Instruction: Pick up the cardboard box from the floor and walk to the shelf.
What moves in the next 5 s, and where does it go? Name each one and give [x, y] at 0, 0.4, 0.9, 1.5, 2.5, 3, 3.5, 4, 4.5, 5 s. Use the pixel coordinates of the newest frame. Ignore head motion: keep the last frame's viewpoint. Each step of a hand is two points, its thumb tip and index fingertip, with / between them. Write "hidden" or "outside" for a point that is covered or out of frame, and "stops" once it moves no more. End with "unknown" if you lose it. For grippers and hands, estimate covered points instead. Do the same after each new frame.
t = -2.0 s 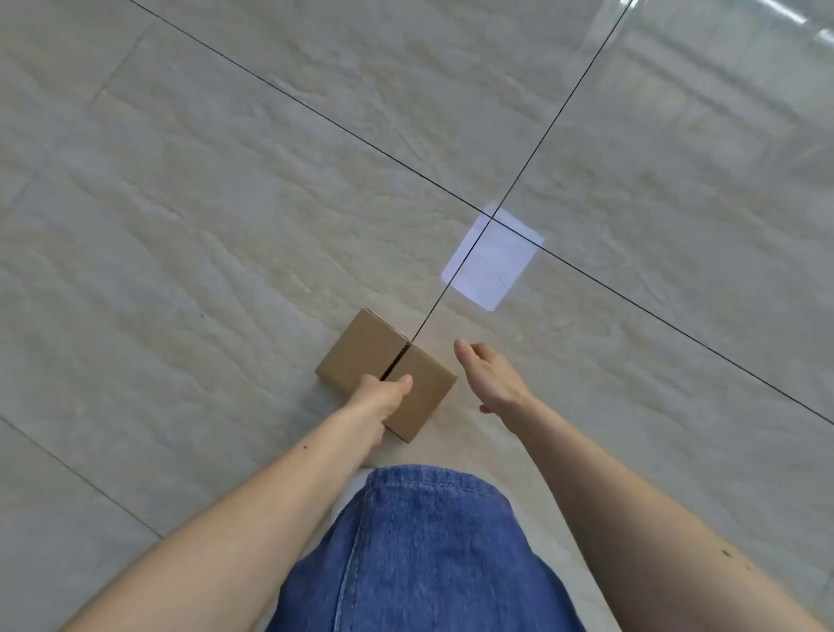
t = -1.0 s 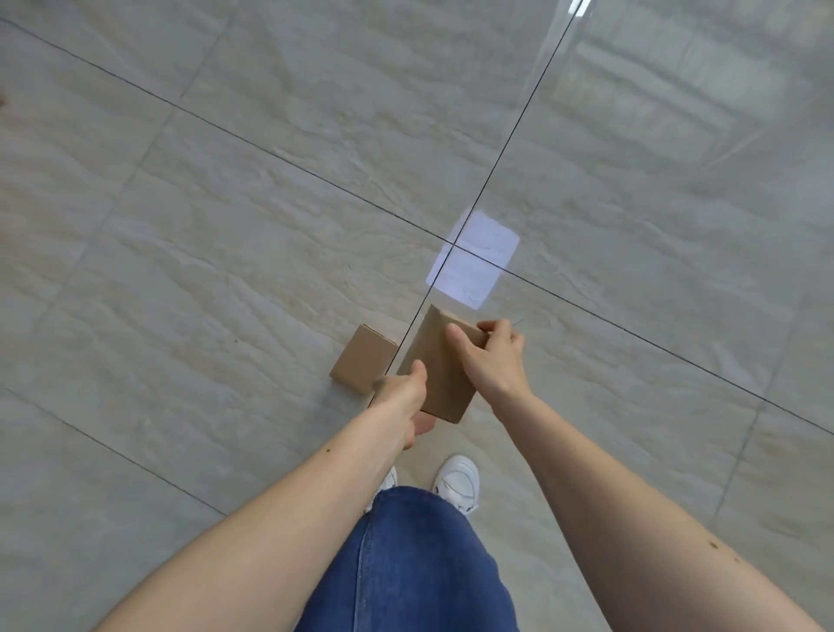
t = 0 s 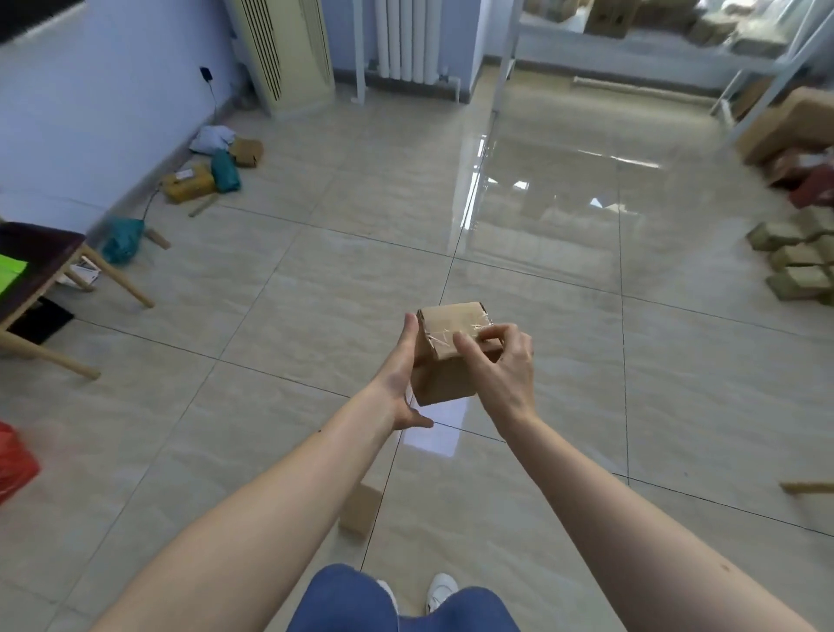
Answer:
small cardboard box with white label: [451, 352] [459, 340] [452, 314] [461, 308] [490, 322] [495, 305] [502, 292] [557, 260] [587, 188] [579, 74]
left hand: [418, 314]/[440, 356] [433, 287]/[453, 321] [458, 310]/[417, 292] [464, 288]/[413, 288] [465, 286]/[461, 301] [473, 277]/[456, 289] [480, 274]/[468, 269] [543, 236]/[524, 238] [571, 174]/[569, 169] [569, 54]/[558, 60]
right hand: [454, 339]/[475, 338] [494, 295]/[494, 310] [473, 295]/[489, 294] [496, 296]/[514, 287] [531, 291]/[525, 290] [530, 283]/[534, 291] [541, 266]/[541, 281] [595, 255]/[584, 251] [623, 178]/[615, 187] [610, 62]/[604, 77]

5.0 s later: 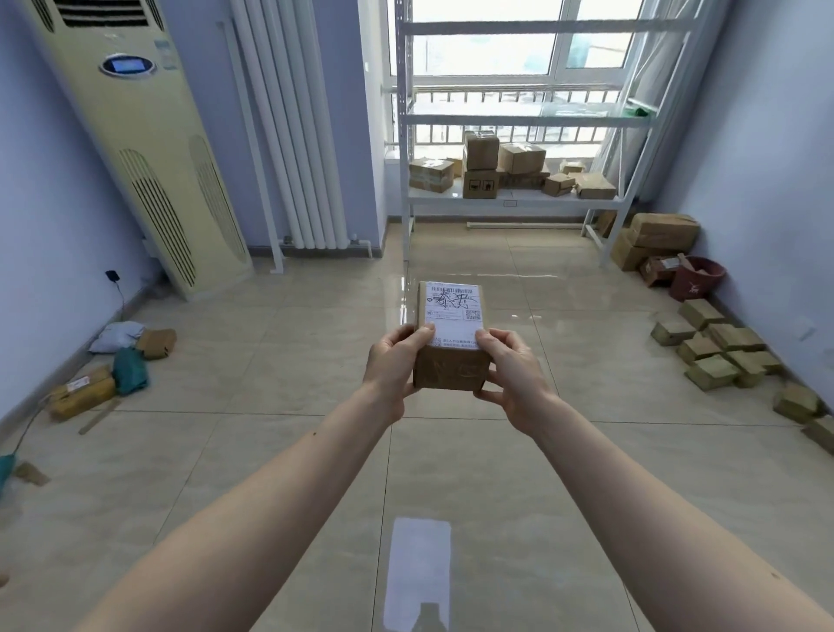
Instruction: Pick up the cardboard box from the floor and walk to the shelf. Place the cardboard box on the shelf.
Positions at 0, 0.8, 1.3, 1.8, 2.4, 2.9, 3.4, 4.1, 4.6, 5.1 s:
small cardboard box with white label: [451, 335] [464, 214] [446, 172] [449, 143] [444, 122] [445, 108] [446, 97] stops
left hand: [434, 326]/[427, 323] [452, 211]/[453, 212] [436, 167]/[435, 172] [441, 139]/[440, 144] [438, 120]/[439, 120] [440, 106]/[442, 106] [440, 97]/[442, 99] [440, 99]/[440, 102] stops
right hand: [476, 329]/[475, 331] [477, 212]/[478, 217] [456, 169]/[458, 175] [457, 140]/[458, 145] [451, 121]/[452, 126] [451, 108]/[453, 112] [451, 95]/[452, 100] [446, 98]/[448, 102] stops

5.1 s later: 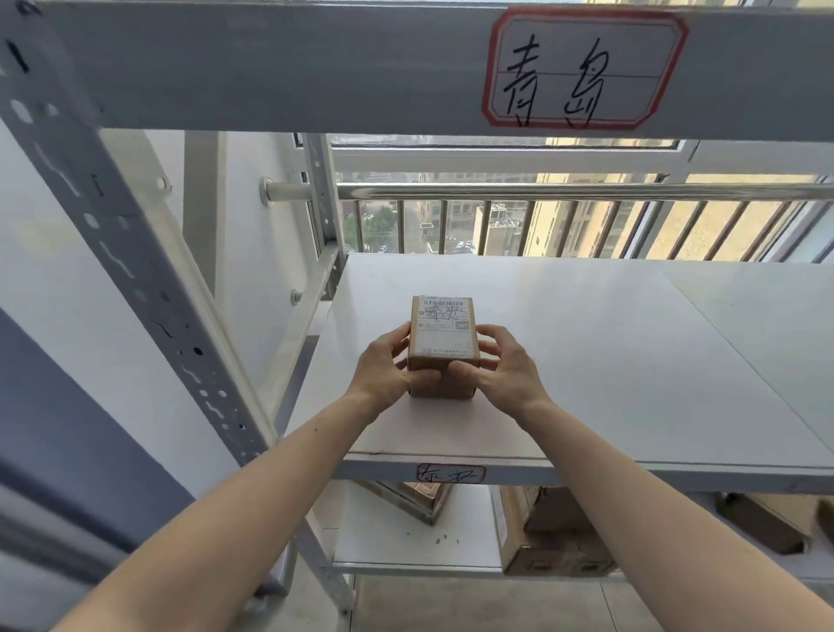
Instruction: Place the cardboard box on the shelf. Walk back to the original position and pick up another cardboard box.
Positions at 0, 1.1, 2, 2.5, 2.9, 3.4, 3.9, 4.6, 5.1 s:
small cardboard box with white label: [443, 344] [440, 317] [441, 322] [441, 322] hidden hidden hidden hidden hidden
left hand: [439, 376]/[424, 323] [438, 346]/[401, 302] [320, 344]/[320, 344] [209, 526]/[210, 530] outside unknown
right hand: [450, 366]/[472, 329] [445, 338]/[482, 299] [374, 333]/[374, 325] [244, 487]/[237, 483] outside unknown

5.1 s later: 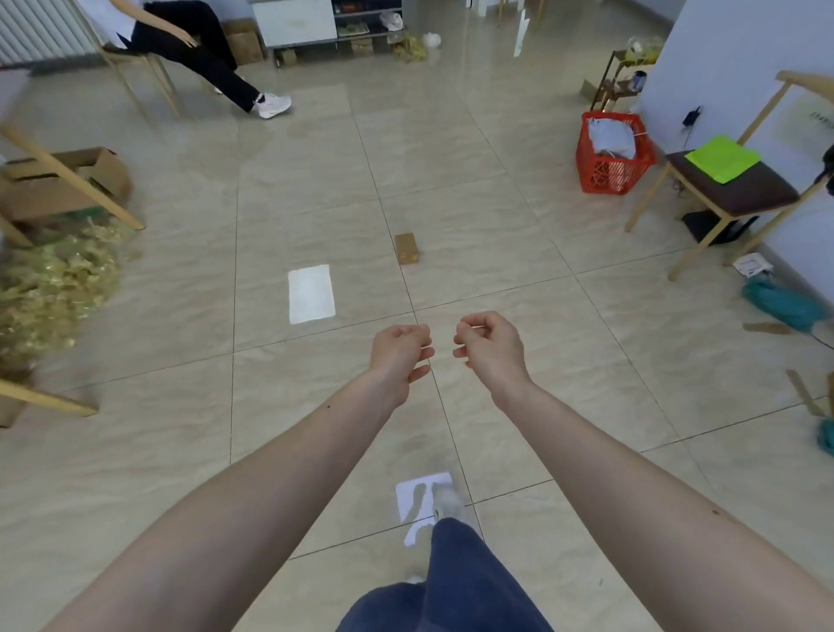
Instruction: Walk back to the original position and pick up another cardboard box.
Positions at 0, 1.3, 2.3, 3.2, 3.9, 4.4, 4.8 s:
left hand: [427, 329]/[427, 329] [341, 116]/[341, 113] [365, 42]/[363, 41] [443, 53]/[441, 54] [419, 102]/[419, 99] [409, 170]/[413, 176] [406, 219]/[416, 229]
right hand: [462, 324]/[460, 323] [356, 117]/[357, 122] [375, 57]/[373, 59] [433, 65]/[432, 63] [402, 104]/[403, 104] [393, 170]/[390, 176] [399, 219]/[394, 229]

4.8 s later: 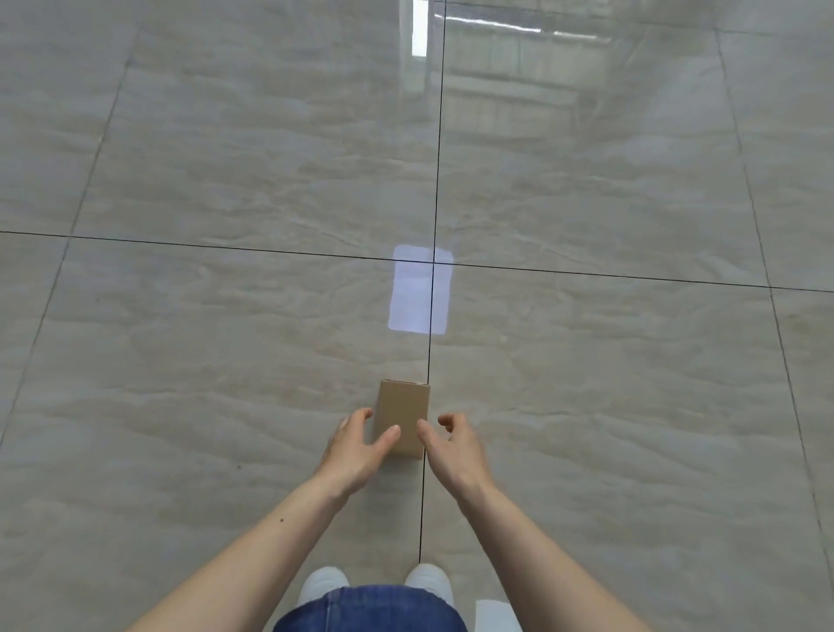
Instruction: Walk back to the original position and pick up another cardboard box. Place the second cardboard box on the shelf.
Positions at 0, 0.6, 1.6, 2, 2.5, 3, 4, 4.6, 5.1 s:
small cardboard box with white label: [401, 417] [403, 419] [422, 357] hidden hidden hidden hidden hidden hidden
left hand: [396, 423]/[371, 407] [402, 405]/[385, 401] [430, 307]/[385, 286] unknown
right hand: [420, 420]/[438, 417] [405, 407]/[420, 409] [443, 348]/[464, 321] unknown

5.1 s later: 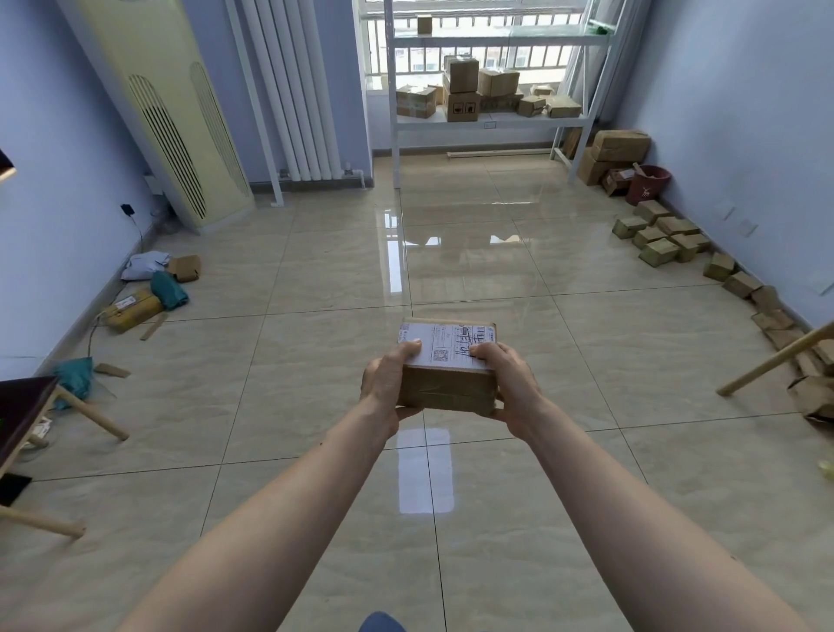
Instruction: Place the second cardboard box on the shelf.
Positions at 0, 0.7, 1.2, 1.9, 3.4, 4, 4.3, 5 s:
small cardboard box with white label: [447, 365] [454, 362] [461, 356] [438, 334] [438, 175] [423, 115] [428, 93] [418, 54]
left hand: [421, 343]/[410, 357] [431, 341]/[418, 349] [437, 345]/[427, 347] [422, 331]/[412, 328] [427, 170]/[429, 171] [415, 110]/[418, 108] [421, 85]/[418, 91] [411, 48]/[411, 54]
right hand: [469, 349]/[476, 346] [475, 349]/[489, 353] [473, 347]/[480, 345] [453, 344]/[465, 337] [450, 176]/[454, 176] [432, 116]/[437, 119] [436, 89]/[440, 94] [424, 51]/[428, 55]

